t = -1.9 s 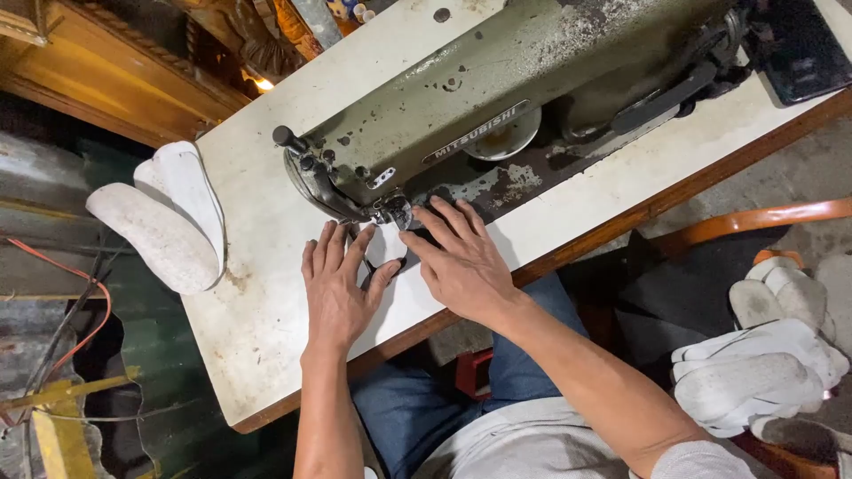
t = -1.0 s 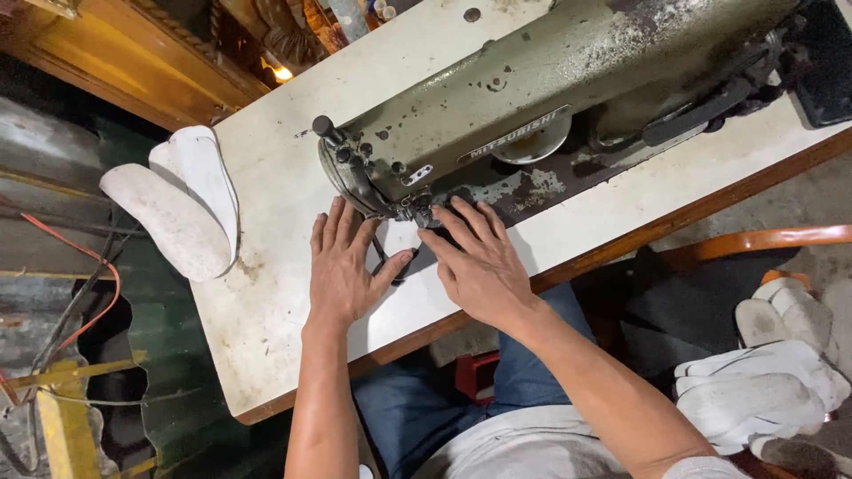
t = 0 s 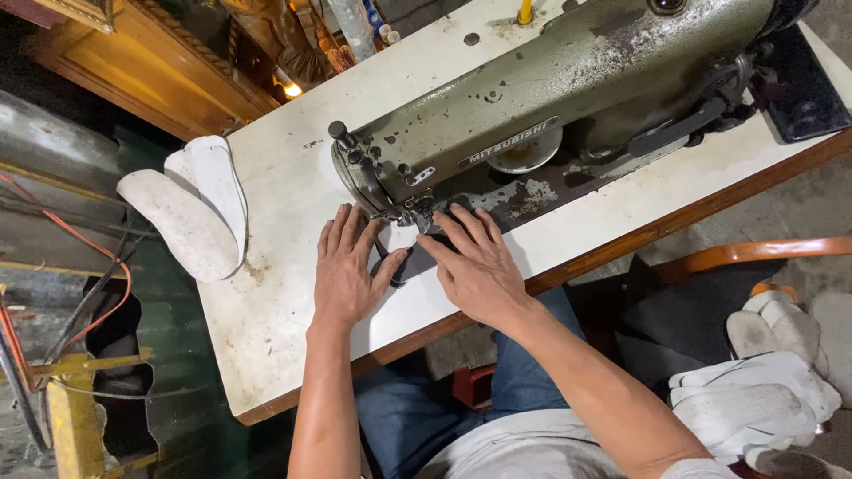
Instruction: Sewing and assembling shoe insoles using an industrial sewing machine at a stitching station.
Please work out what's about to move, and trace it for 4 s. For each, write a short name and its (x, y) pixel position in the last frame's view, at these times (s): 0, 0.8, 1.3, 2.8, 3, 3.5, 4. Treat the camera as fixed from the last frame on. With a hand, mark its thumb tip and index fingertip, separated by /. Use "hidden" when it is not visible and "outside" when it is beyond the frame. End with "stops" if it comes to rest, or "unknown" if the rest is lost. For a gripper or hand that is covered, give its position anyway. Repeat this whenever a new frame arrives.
white fabric-covered insole: (382, 222) (361, 206) (348, 213) (376, 268) (383, 274) (429, 288) (436, 282)
left hand: (408, 251)/(382, 223) (386, 248)/(379, 222) (390, 247)/(377, 226) (404, 287)/(377, 264) (410, 298)/(381, 267) (465, 371)/(437, 320) (467, 355)/(441, 312)
right hand: (445, 261)/(420, 241) (446, 262)/(418, 237) (446, 262)/(418, 237) (452, 262)/(428, 238) (446, 262)/(429, 233) (447, 258)/(428, 232) (453, 251)/(435, 227)

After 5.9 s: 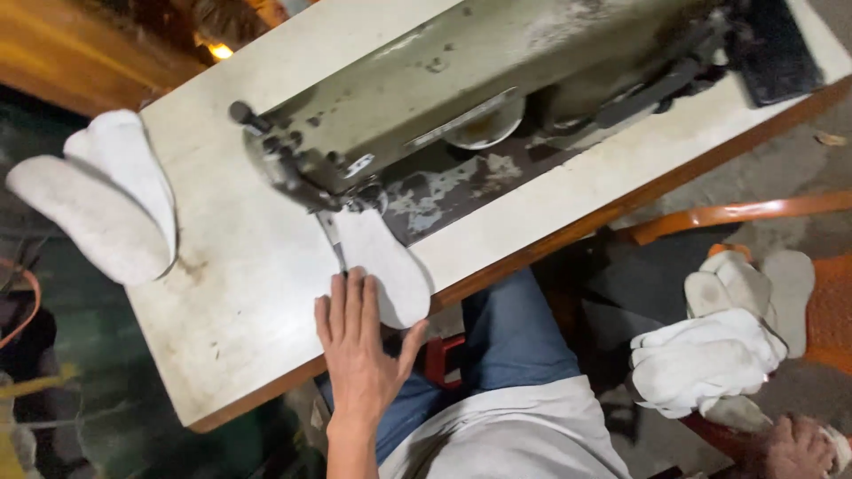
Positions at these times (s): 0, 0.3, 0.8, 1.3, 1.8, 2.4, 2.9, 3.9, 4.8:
white fabric-covered insole: (378, 261) (371, 264) (367, 255) (367, 250) (362, 242) (357, 238) (353, 235) (348, 226) (345, 223)
left hand: (425, 323)/(368, 278) (416, 324)/(369, 276) (392, 310)/(361, 264) (404, 301)/(355, 250) (392, 291)/(359, 259) (385, 288)/(356, 257) (377, 282)/(345, 246) stops

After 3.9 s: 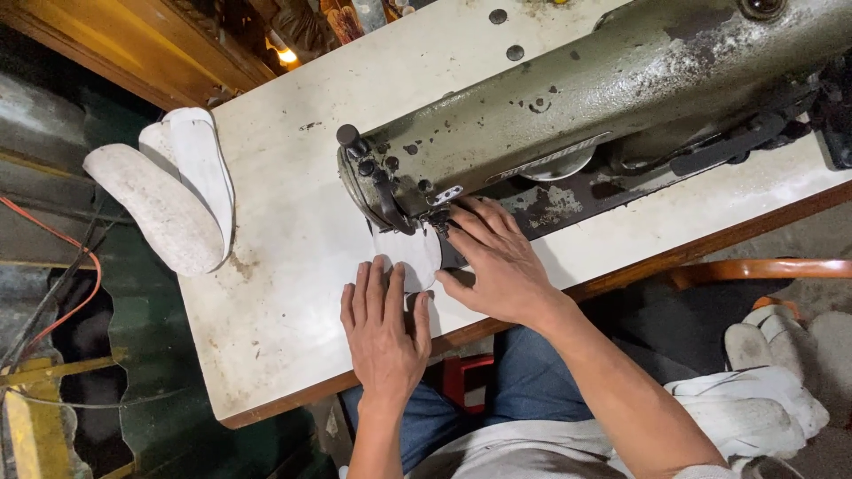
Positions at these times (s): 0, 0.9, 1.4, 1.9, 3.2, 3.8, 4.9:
white fabric-covered insole: (406, 239) (404, 236) (396, 231) (397, 233) (395, 221) (394, 221) (359, 227)
left hand: (422, 296)/(400, 267) (426, 300)/(398, 264) (374, 226)/(367, 197) (386, 230)/(377, 202) (382, 230)/(374, 203) (381, 229)/(369, 203) (381, 252)/(359, 243)
right hand: (439, 274)/(442, 224) (436, 263)/(441, 226) stops

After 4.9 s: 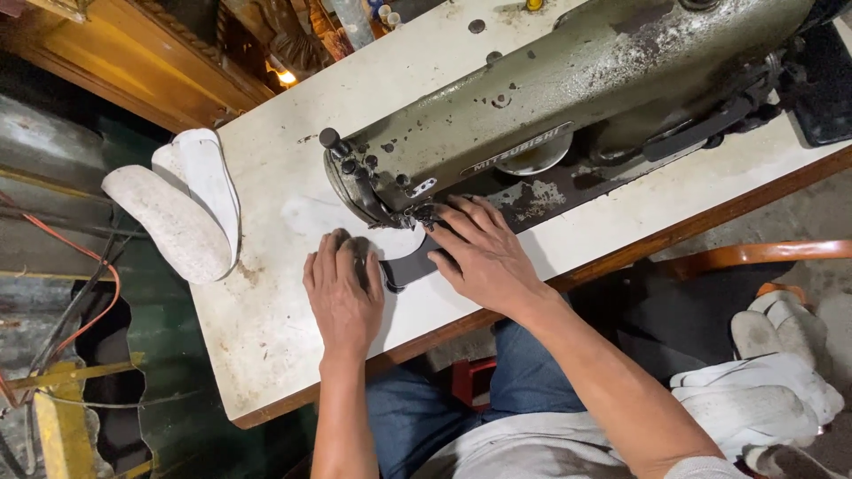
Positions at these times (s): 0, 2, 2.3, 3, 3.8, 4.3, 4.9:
white fabric-covered insole: (354, 229) (426, 264) (406, 286) (419, 280) (433, 277) (432, 275) (429, 268)
right hand: (431, 255)/(433, 233) (449, 256)/(442, 227) (443, 256)/(436, 222) (439, 252)/(435, 222) (448, 247)/(437, 225) stops

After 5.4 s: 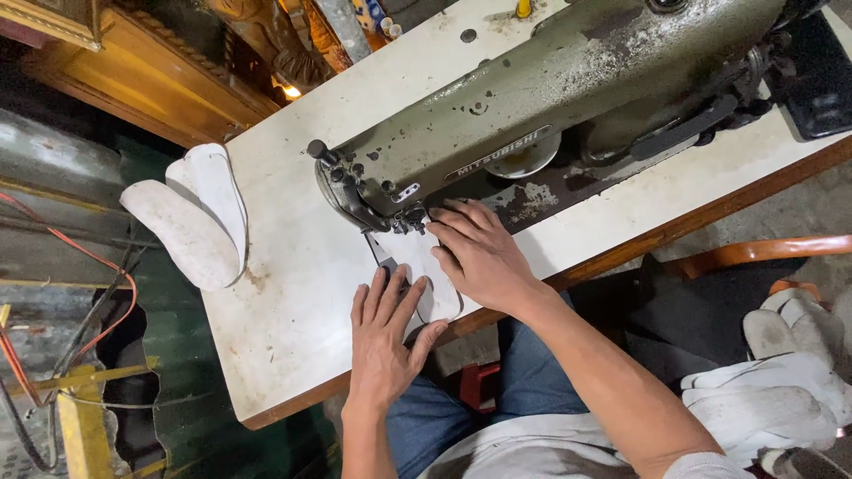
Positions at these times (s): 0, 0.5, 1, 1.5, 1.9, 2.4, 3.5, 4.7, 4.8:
white fabric-covered insole: (417, 263) (414, 261) (414, 256) (413, 252) stops
left hand: (443, 323)/(423, 280) (443, 320)/(417, 275) (437, 315)/(413, 274) (431, 311)/(411, 276) (432, 311)/(415, 280) (428, 306)/(408, 277) (426, 295)/(392, 257) (417, 286)/(395, 253) (414, 286)/(392, 254)
right hand: (434, 249)/(427, 223) (434, 250)/(429, 221) (443, 251)/(429, 220) (443, 265)/(428, 222) (441, 263)/(427, 221) (440, 262)/(429, 222) (442, 266)/(429, 230) (656, 319)/(682, 292) (695, 367)/(737, 339)

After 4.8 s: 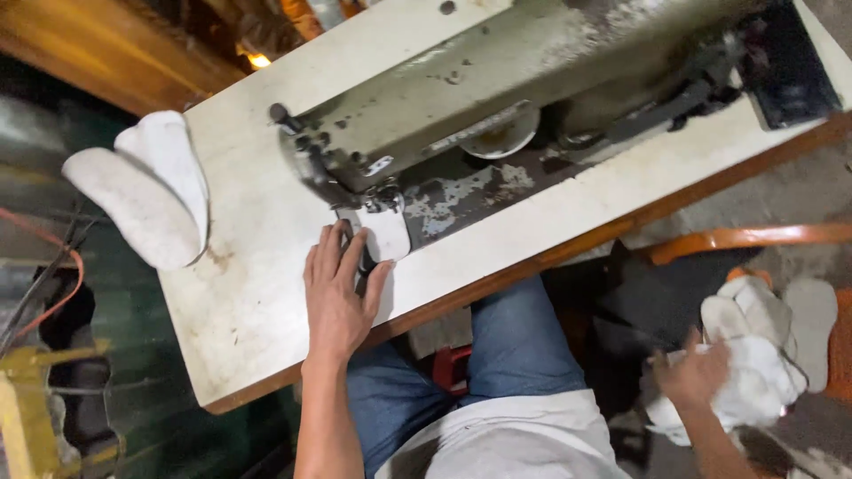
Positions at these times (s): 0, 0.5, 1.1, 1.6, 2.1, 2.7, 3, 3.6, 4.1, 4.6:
white fabric-covered insole: (383, 226) (378, 225) (374, 229) (372, 226) (371, 224) (368, 224) (373, 223) (360, 222) stops
off-white insole: (729, 386) (695, 402) (702, 401) (573, 365) (413, 318) (385, 304) (429, 269) (430, 287) (413, 292) (419, 283)
left hand: (387, 267)/(365, 233) (384, 261)/(361, 226) (376, 260)/(357, 227) (374, 256)/(353, 223) (377, 253)/(355, 221) (376, 249)/(353, 219) (375, 249)/(354, 219) (394, 270)/(379, 242) (391, 269)/(393, 274) (402, 279)/(380, 241)
right hand: (656, 349)/(696, 323) (694, 377)/(769, 394) (768, 390)/(774, 397) (728, 296)/(731, 281) (437, 268)/(412, 261) (430, 245)/(404, 243) (417, 234)/(416, 203) (411, 239)/(412, 247) (399, 263)/(413, 242) (408, 233)/(430, 240)

